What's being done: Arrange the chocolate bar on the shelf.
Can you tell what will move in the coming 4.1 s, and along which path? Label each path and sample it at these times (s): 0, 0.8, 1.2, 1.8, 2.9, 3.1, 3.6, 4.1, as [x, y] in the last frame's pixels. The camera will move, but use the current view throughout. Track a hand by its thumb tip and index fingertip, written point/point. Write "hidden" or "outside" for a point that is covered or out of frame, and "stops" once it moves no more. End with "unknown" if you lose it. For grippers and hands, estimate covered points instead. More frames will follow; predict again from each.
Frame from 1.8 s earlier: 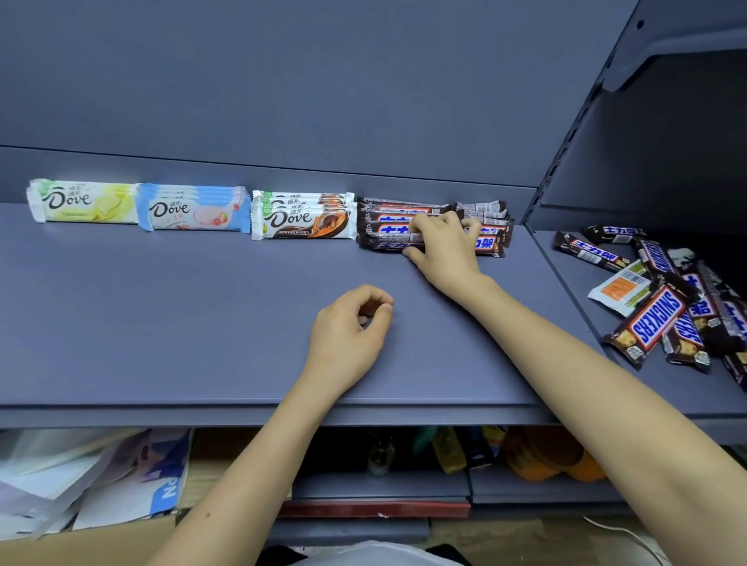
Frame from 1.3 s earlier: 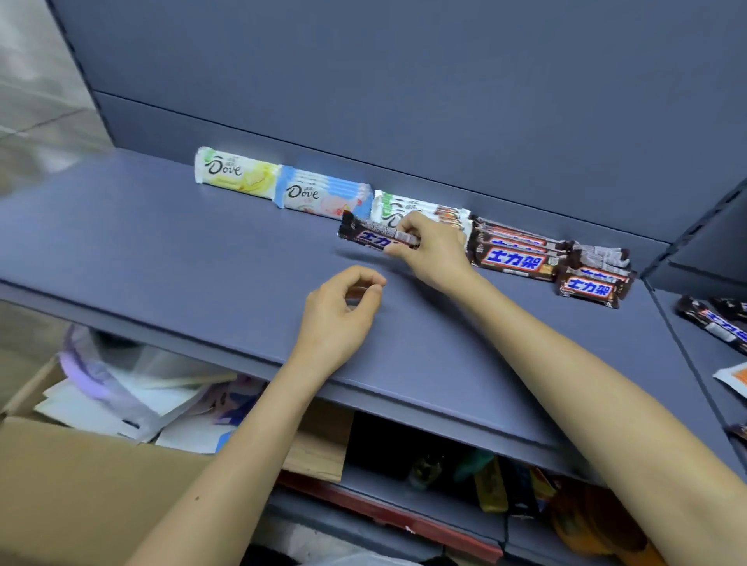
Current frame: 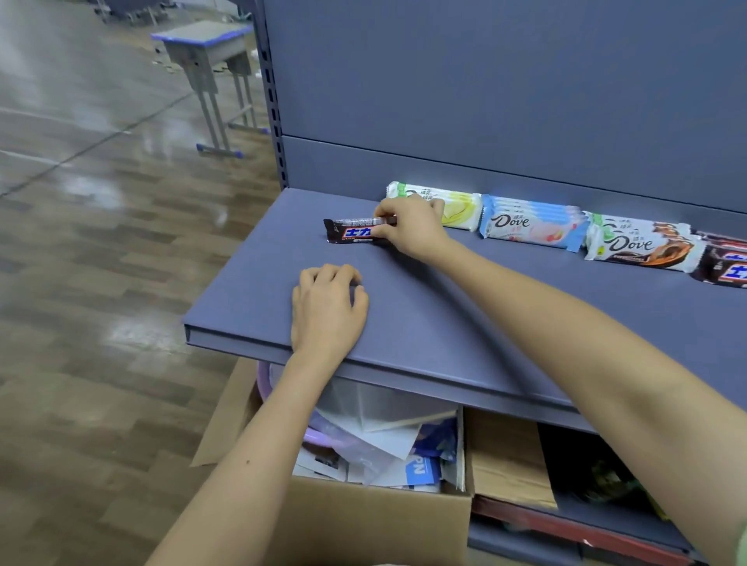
medium brown Snickers bar: [363, 230] [355, 189] [354, 191] [345, 188] stops
left hand: [355, 285]/[354, 281] [355, 281]/[352, 281] [354, 282]/[352, 281] [356, 285]/[354, 283] outside outside outside outside
right hand: [372, 222]/[375, 218] [375, 182]/[367, 178] [381, 180]/[365, 179] [416, 217]/[400, 207] outside outside outside outside

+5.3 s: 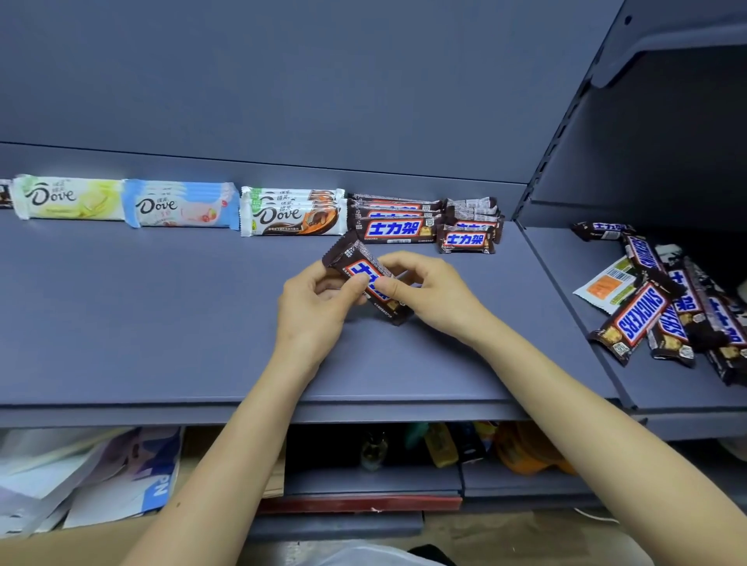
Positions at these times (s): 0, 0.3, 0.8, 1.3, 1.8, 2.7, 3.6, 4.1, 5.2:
medium brown Snickers bar: [369, 278] [324, 279] [76, 263] outside outside outside stops
large brown Snickers bar: [636, 317] [636, 317] [636, 317] [636, 317] [636, 317] [636, 317] [636, 317] [622, 329] [459, 272]
left hand: [364, 275]/[362, 262] [318, 273]/[312, 260] outside/[7, 291] outside outside outside [450, 288]/[463, 285] [443, 297]/[451, 292] [439, 306]/[434, 304]
right hand: [373, 279]/[364, 266] [334, 275]/[323, 266] [102, 260]/[104, 253] outside outside [96, 227]/[98, 219] [533, 272]/[528, 264] [606, 306]/[597, 272] [471, 270]/[481, 261]

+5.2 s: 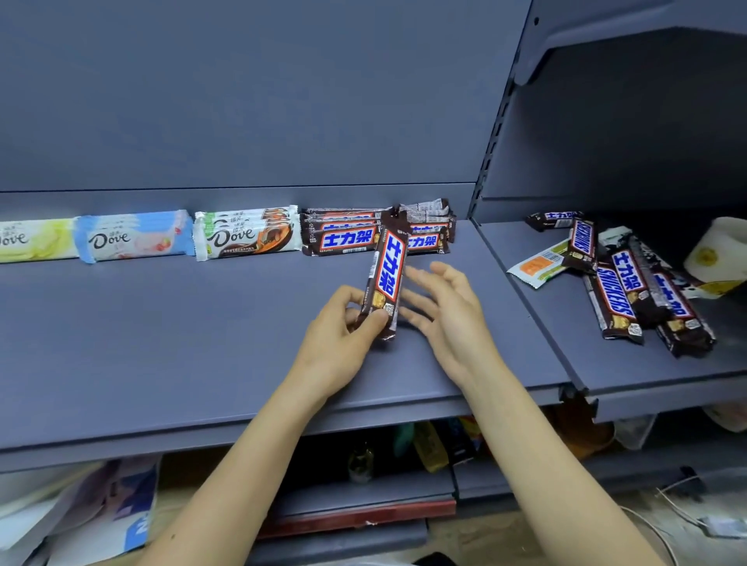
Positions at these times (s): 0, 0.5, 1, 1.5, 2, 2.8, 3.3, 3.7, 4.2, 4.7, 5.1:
large brown Snickers bar: [388, 274] [362, 257] [336, 241] [334, 248] [344, 247] stops
left hand: [385, 309]/[379, 308] [326, 318]/[329, 303] [327, 325]/[329, 324] [323, 329]/[328, 326] [321, 326]/[327, 328] [321, 328]/[329, 328] [320, 325]/[329, 325] stops
right hand: [415, 271]/[424, 261] [365, 243]/[355, 228] [334, 235]/[323, 222] [332, 243]/[323, 230] [350, 235]/[339, 223] [349, 244]/[330, 221] [352, 247]/[348, 211] [419, 248]/[414, 228] [423, 251]/[420, 225] [425, 244]/[417, 222] [425, 247]/[417, 228]

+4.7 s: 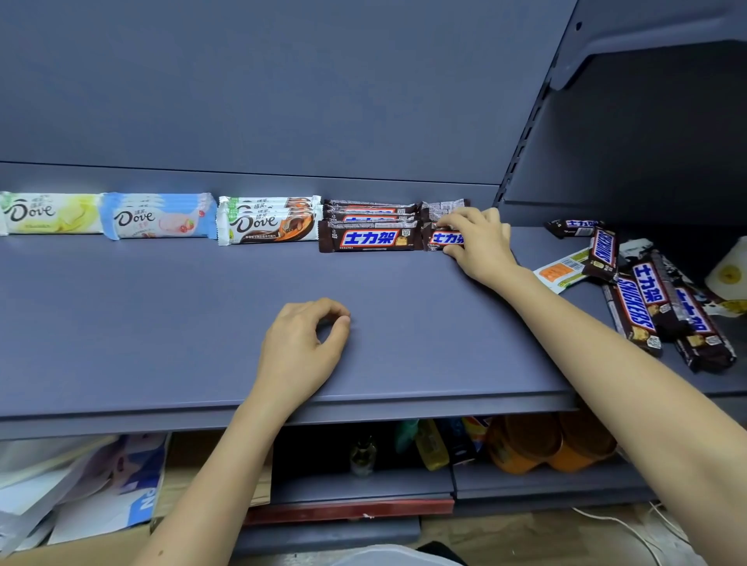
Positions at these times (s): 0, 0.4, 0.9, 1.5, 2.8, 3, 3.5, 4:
white and brown Dove bar: [564, 272] [564, 272] [564, 272] [564, 272] [549, 278] [491, 290] [434, 318] [409, 308]
left hand: [341, 314]/[349, 314] [341, 314]/[349, 314] [341, 314]/[350, 316] [341, 314]/[350, 315] [407, 320]/[414, 319] [416, 309]/[427, 308] [415, 304]/[401, 274] [383, 279]/[363, 259]
right hand: [446, 244]/[439, 221] [445, 246]/[439, 227] [449, 242]/[446, 216] [450, 241]/[460, 207] [531, 275]/[537, 281] [504, 291]/[513, 300] [454, 326]/[462, 319] [415, 322]/[411, 314]

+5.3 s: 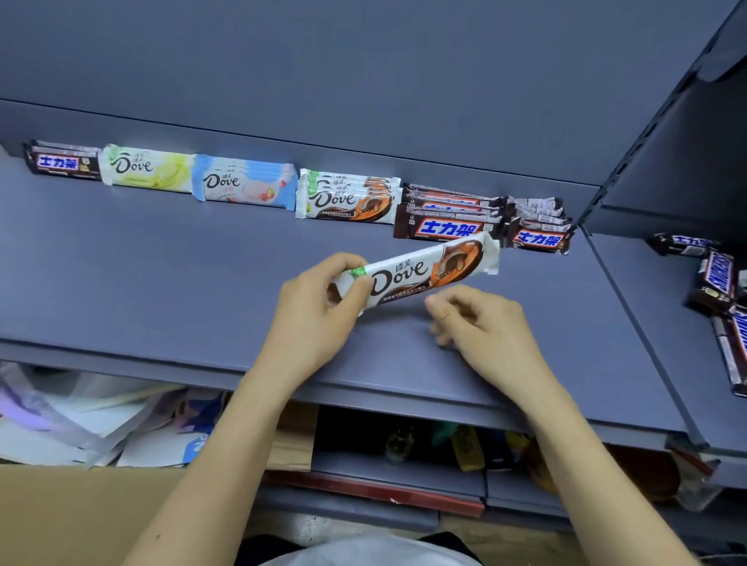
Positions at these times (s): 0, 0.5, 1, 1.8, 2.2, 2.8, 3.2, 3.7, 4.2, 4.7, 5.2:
white and brown Dove bar: [418, 271] [361, 272] [337, 204] [342, 205] stops
large brown Snickers bar: [715, 278] [715, 278] [715, 278] [715, 278] [715, 278] [715, 278] [725, 267] [669, 251] [410, 293] [378, 296] [406, 303]
left hand: [369, 274]/[376, 277] [326, 258]/[334, 247] [308, 282]/[314, 278] [308, 287]/[316, 286] [309, 284]/[317, 287] [481, 317]/[487, 316] [494, 325]/[499, 324] [490, 317]/[504, 323] [399, 264]/[413, 273] [355, 289]/[388, 284] [351, 294]/[367, 284]
right hand: [426, 298]/[427, 321] [358, 260]/[355, 258] [330, 193]/[332, 194] [340, 203]/[336, 187] [343, 206]/[334, 178] [553, 254]/[543, 246] [667, 288]/[693, 277] [672, 278]/[652, 254] [435, 336]/[425, 297] [437, 271]/[383, 291] [417, 288]/[408, 297]

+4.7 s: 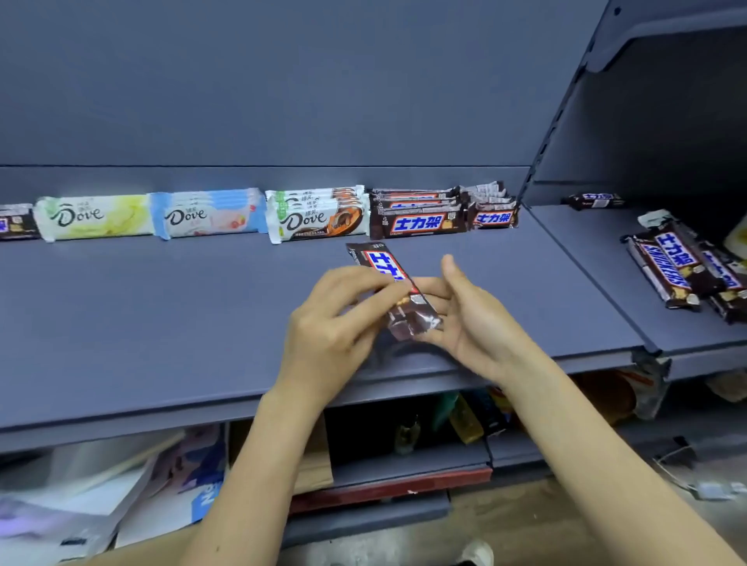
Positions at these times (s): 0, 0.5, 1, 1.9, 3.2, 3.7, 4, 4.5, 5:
large brown Snickers bar: [393, 288] [417, 291] [410, 268] [422, 227] stops
large brown Snickers bar: [662, 270] [662, 270] [662, 270] [662, 270] [662, 270] [662, 270] [658, 264] [601, 249] [491, 249]
left hand: [372, 287]/[404, 274] [365, 293]/[377, 280] [396, 298]/[402, 290] [367, 308]/[373, 304] [427, 296]/[434, 294] [495, 310]/[487, 315] [496, 314]/[490, 316] [485, 305]/[493, 308] [457, 273]/[463, 264]
right hand: [435, 257]/[390, 285] [420, 276]/[416, 284] [409, 266]/[403, 270] [419, 221]/[420, 215] [493, 245]/[487, 226] [624, 277]/[639, 256] [650, 276]/[662, 264] [609, 258]/[615, 252] [521, 264]/[501, 270]

